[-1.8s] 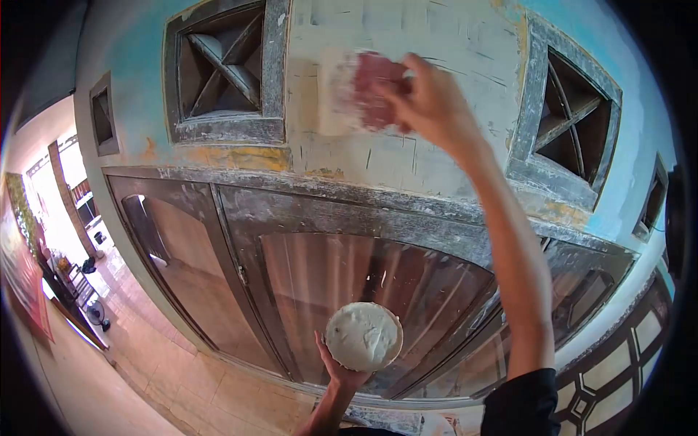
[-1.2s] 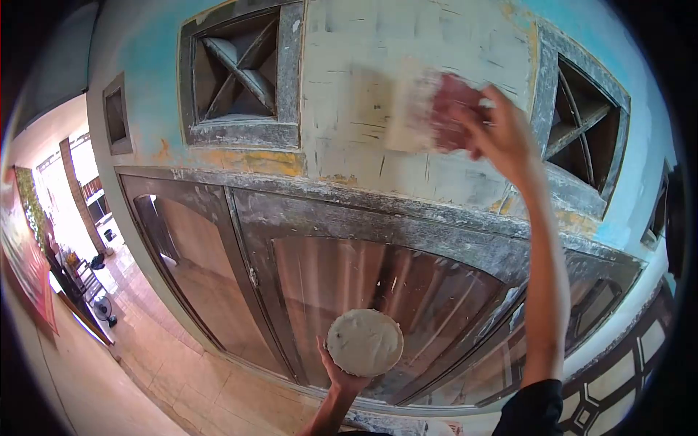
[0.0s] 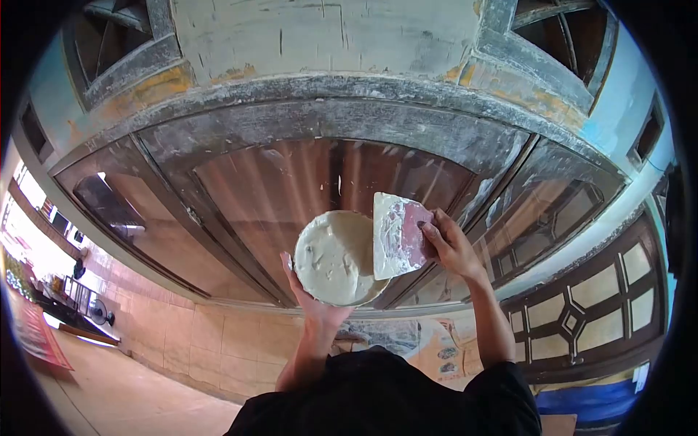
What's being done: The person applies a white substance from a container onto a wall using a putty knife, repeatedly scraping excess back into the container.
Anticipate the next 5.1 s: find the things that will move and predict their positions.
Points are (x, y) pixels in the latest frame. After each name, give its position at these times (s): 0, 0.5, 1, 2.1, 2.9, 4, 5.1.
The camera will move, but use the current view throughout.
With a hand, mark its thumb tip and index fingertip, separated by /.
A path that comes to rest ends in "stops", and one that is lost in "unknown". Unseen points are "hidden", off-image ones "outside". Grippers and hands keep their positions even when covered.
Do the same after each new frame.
red plastic putty knife: (402, 234) (406, 247) (407, 247) (412, 231) (409, 282) (387, 244) (382, 234)
round container of white putty: (342, 258) (358, 262) (358, 259) (344, 253) (330, 252) (348, 267) (349, 265)
left hand: (285, 257)/(327, 233) (306, 253)/(345, 234) (305, 250)/(345, 232) (291, 256)/(328, 231) (277, 251)/(315, 228) (289, 264)/(333, 240) (294, 258)/(337, 238)
right hand: (424, 225)/(424, 228) (425, 227)/(421, 230) (426, 227)/(422, 230) (426, 249)/(427, 239) (418, 279)/(413, 276) (403, 228)/(408, 229) (403, 231)/(407, 229)

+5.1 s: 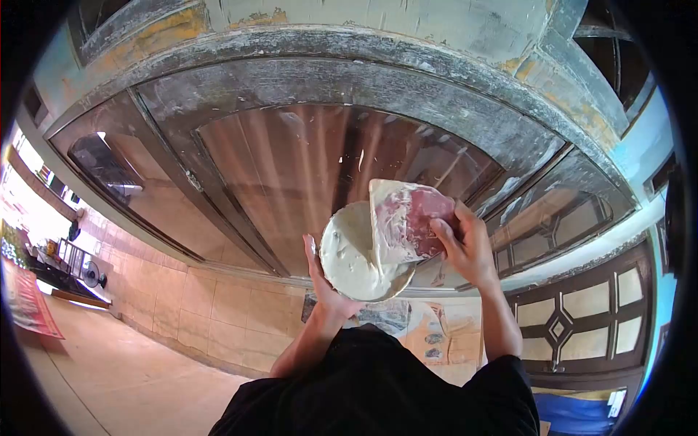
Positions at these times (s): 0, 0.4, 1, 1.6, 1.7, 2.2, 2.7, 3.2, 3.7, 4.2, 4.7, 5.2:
red plastic putty knife: (409, 222) (415, 221) (421, 236) (397, 268) (394, 263) (385, 225) (390, 229) (380, 234) (386, 236) (388, 235) (393, 227) (395, 224)
round container of white putty: (366, 252) (364, 247) (363, 250) (362, 251) (362, 251) (354, 248) (341, 241) (344, 242) (346, 244) (349, 246) (351, 249) (355, 250)
left hand: (306, 238)/(356, 219) (305, 237)/(350, 218) (305, 240)/(349, 221) (299, 243)/(348, 222) (299, 242)/(348, 221) (296, 240)/(344, 220) (279, 236)/(328, 210) stops
right hand: (433, 222)/(436, 220) (435, 239)/(436, 236) (443, 248)/(439, 244) (416, 277)/(415, 258) (415, 273)/(414, 251) (405, 257)/(408, 236) (403, 254)/(413, 238) (402, 251)/(410, 250) (404, 248)/(410, 245) (414, 246)/(416, 245) (415, 241)/(418, 235) (424, 223)/(418, 212)

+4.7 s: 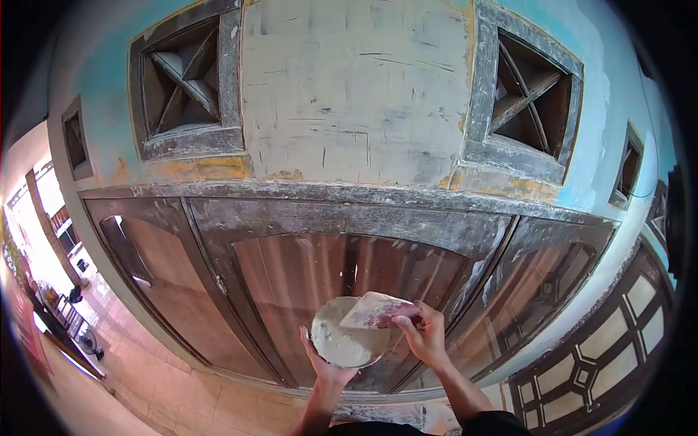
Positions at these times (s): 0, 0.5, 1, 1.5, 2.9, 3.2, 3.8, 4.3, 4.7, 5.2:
red plastic putty knife: (378, 311) (378, 307) (383, 295) (413, 256) (459, 18) (465, 23) (495, 19) (480, 25) (459, 18) (481, 26)
right hand: (395, 318)/(397, 314) (399, 303)/(395, 298) (397, 295)/(395, 294) (430, 258)/(426, 253) (470, 15)/(488, 30) (478, 18)/(496, 33) (518, 26)/(512, 27) (501, 22)/(501, 34) (475, 12)/(477, 23) (497, 13)/(489, 21)

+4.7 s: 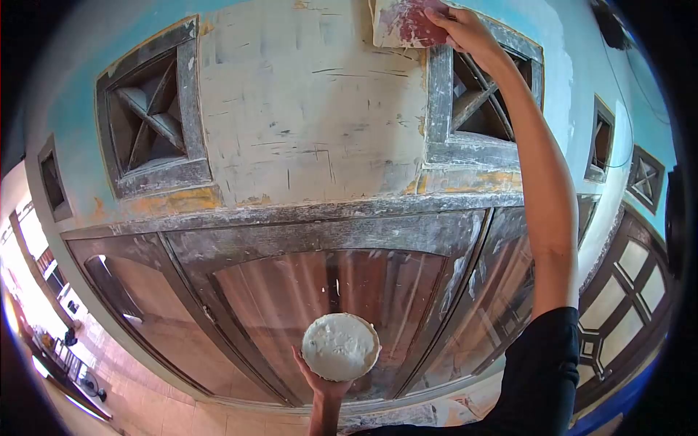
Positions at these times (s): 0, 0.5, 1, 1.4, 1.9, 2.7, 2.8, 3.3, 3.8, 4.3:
red plastic putty knife: (409, 22) (431, 26) (408, 25) (405, 30) (413, 38) (410, 69) (440, 77) (452, 97) (425, 99) (432, 106)
round container of white putty: (340, 348) (341, 345) (344, 345) (347, 345) (350, 345) (355, 345) (355, 347) (358, 346) (362, 346) hidden
right hand: (425, 13)/(428, 23) (446, 11)/(439, 20) (425, 13)/(430, 25) (419, 13)/(410, 16) (431, 31)/(434, 32) (431, 63)/(441, 66) (450, 74)/(457, 75) (468, 94)/(470, 97) (441, 93)/(449, 93) (445, 101)/(456, 103)

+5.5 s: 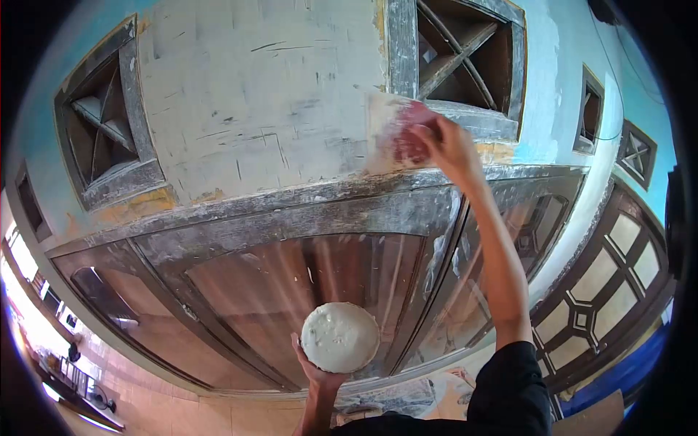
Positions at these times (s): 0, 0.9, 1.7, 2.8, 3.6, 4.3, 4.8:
red plastic putty knife: (401, 132) (407, 116) (405, 115) (428, 102) (414, 62) (380, 22) (402, 24)
right hand: (413, 128)/(426, 130) (423, 114)/(430, 114) (423, 111)/(427, 114) (440, 96)/(443, 100) (423, 55)/(435, 60) (400, 18)/(411, 27) (411, 16)/(425, 32)

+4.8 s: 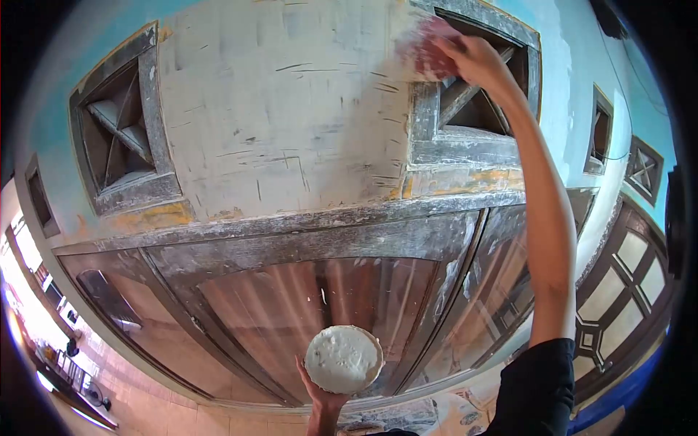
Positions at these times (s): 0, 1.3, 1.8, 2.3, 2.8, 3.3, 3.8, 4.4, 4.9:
red plastic putty knife: (424, 49) (407, 25) (425, 28) (434, 32) (428, 30) (416, 17) (441, 65) (400, 107) (433, 122)
right hand: (434, 42)/(446, 58) (421, 12)/(425, 14) (441, 21)/(445, 29) (450, 27)/(454, 36) (446, 27)/(449, 40) (442, 3)/(443, 15) (458, 64)/(461, 72) (414, 103)/(431, 102) (445, 120)/(452, 119)

